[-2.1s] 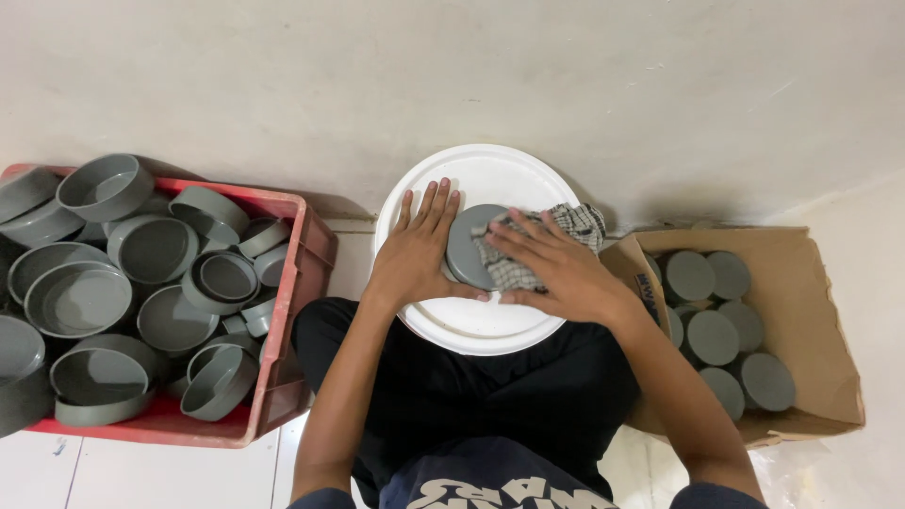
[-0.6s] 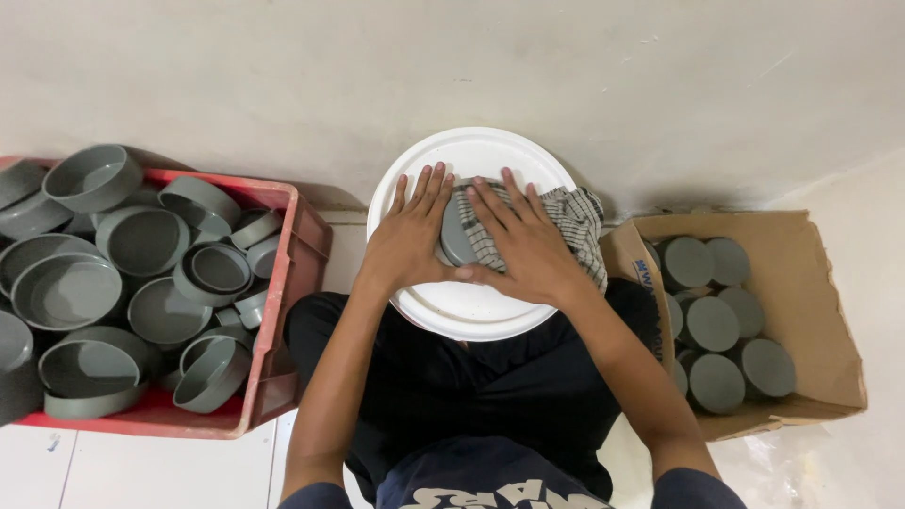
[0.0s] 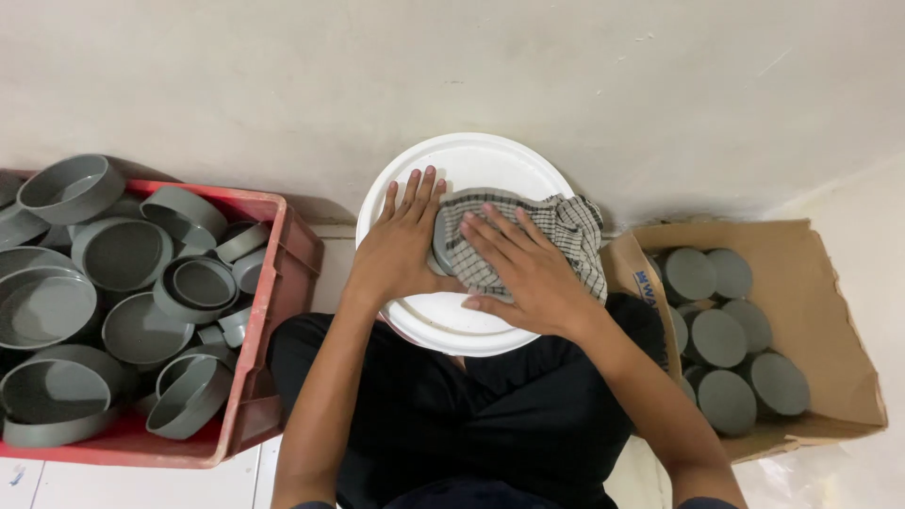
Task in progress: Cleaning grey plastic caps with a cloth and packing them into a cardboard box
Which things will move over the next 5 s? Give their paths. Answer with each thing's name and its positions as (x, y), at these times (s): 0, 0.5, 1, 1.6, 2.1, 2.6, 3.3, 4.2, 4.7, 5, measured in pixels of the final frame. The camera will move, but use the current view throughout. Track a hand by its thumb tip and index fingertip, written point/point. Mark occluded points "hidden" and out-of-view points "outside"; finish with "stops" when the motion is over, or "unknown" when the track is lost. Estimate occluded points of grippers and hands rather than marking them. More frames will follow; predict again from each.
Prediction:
checked cloth: (530, 240) (523, 247) (523, 257) (520, 255) (520, 259) (522, 253) (521, 252) (522, 250) (521, 254) (526, 248)
right hand: (460, 308)/(458, 229) (464, 292)/(462, 265) (451, 319)/(438, 266) (454, 322)/(439, 271) (459, 314)/(436, 279) (454, 308)/(441, 247) (461, 287)/(437, 254) (451, 311)/(444, 242) (454, 315)/(434, 271) (450, 315)/(450, 227)

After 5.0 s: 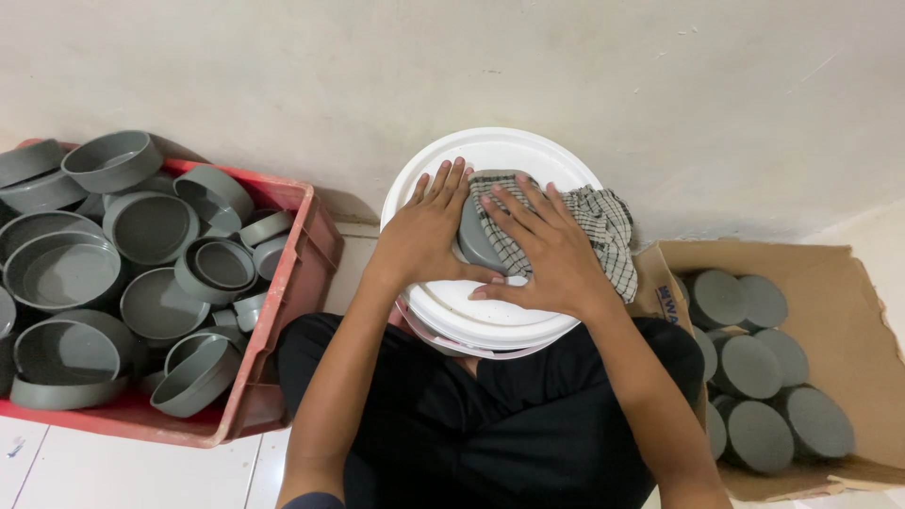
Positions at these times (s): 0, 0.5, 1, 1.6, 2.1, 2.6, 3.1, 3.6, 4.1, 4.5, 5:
left hand: (498, 287)/(473, 173) (493, 282)/(470, 173) (490, 284)/(473, 174) (493, 286)/(472, 174) (482, 279)/(472, 174) (478, 273)/(470, 171) (485, 275)/(469, 172) (497, 290)/(472, 171) (497, 287)/(472, 175) (495, 287)/(473, 174) (488, 283)/(471, 173)
right hand: (471, 296)/(479, 203) (470, 287)/(489, 199) (469, 306)/(470, 225) (469, 293)/(478, 210) (471, 303)/(464, 240) (475, 325)/(461, 252) (474, 306)/(460, 246) (470, 304)/(469, 218) (472, 293)/(484, 197) (468, 294)/(474, 205) (469, 304)/(465, 227)

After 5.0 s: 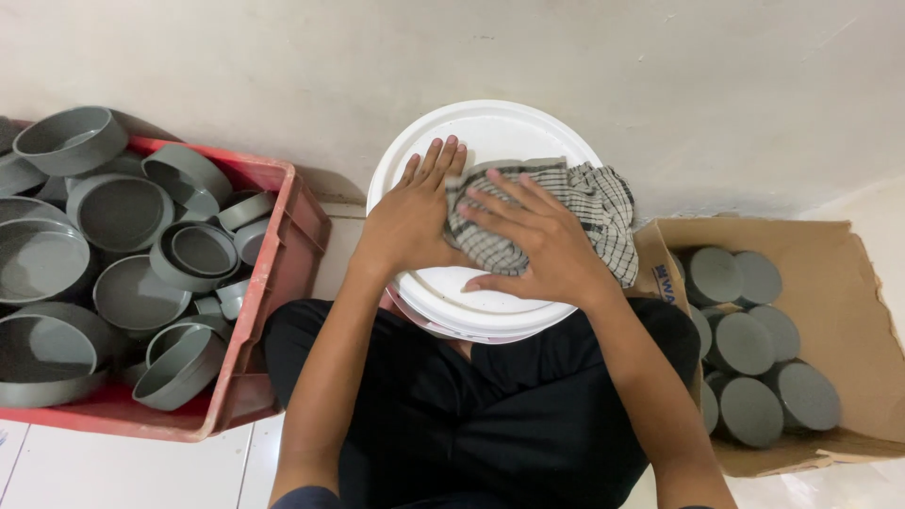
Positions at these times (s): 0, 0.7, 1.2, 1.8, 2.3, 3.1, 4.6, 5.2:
right hand: (462, 294)/(457, 211) (463, 277)/(470, 193) (464, 278)/(469, 191) (462, 279)/(476, 181) (463, 292)/(460, 209) (465, 268)/(490, 173) (475, 259)/(454, 231) (472, 272)/(455, 237)

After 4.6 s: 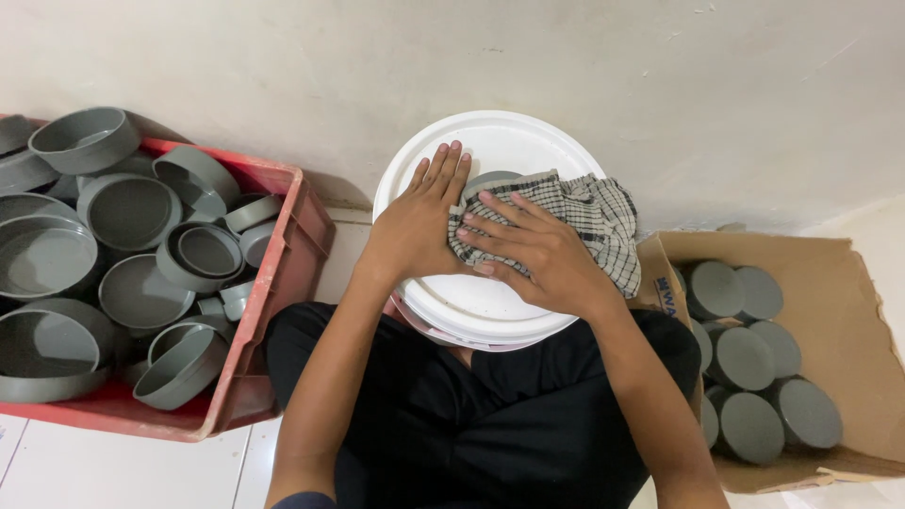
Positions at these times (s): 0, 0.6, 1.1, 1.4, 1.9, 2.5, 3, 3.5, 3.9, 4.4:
right hand: (479, 265)/(459, 237) (475, 278)/(460, 243) (472, 288)/(460, 229) (467, 288)/(481, 189) (465, 288)/(465, 216) (467, 289)/(470, 210) (468, 298)/(464, 231) (467, 294)/(465, 233) (466, 295)/(468, 212) (465, 287)/(472, 201)

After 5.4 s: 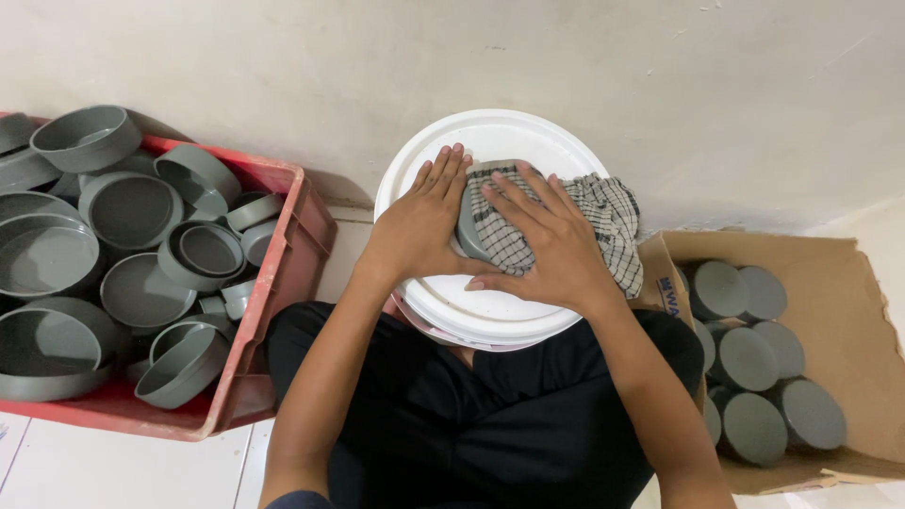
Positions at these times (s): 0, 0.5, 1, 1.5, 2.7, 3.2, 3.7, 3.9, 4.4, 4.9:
checked cloth: (559, 223) (555, 226) (554, 227) (554, 227) (571, 207) (543, 207) stops
grey plastic cap: (496, 216) (499, 216) (497, 213) (498, 215) (459, 223) (452, 220) (558, 222) (680, 250) (890, 315) (786, 312)
left hand: (495, 279)/(470, 163) (485, 277)/(470, 163) (478, 265)/(468, 162) (479, 272)/(467, 163) (455, 296)/(407, 165) (450, 290)/(408, 174) (558, 322)/(528, 153) (683, 359)/(699, 179) (890, 397)/outside (788, 353)/(814, 262)
right hand: (467, 288)/(482, 192) (466, 293)/(474, 211) (474, 333)/(459, 251) (470, 313)/(461, 238) (529, 209)/(508, 165) (466, 282)/(482, 177) (594, 320)/(671, 182) (723, 362)/(884, 238) outside (822, 365)/outside

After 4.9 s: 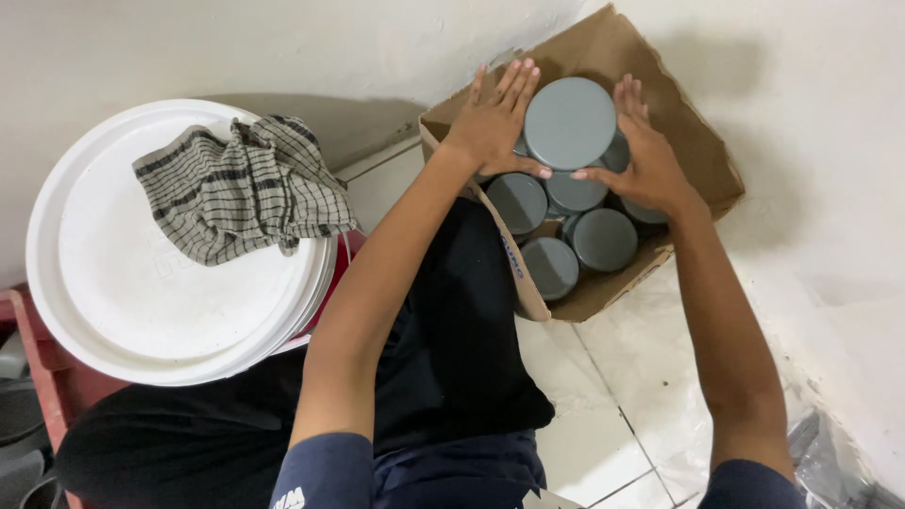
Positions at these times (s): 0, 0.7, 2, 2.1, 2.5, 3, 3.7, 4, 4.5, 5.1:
grey plastic cap: (570, 123) (500, 146) (485, 152) (485, 152) (485, 152) (485, 152) hidden hidden hidden hidden
left hand: (552, 180)/(536, 71) (480, 187)/(490, 103) (479, 181)/(466, 106) (480, 171)/(467, 97) (496, 154)/(479, 82) (461, 284)/(429, 183) outside outside outside outside
right hand: (578, 176)/(618, 83) (507, 173)/(533, 110) (498, 174)/(521, 121) (496, 176)/(516, 120) (490, 180)/(507, 123) (431, 205)/(449, 113) outside outside outside outside

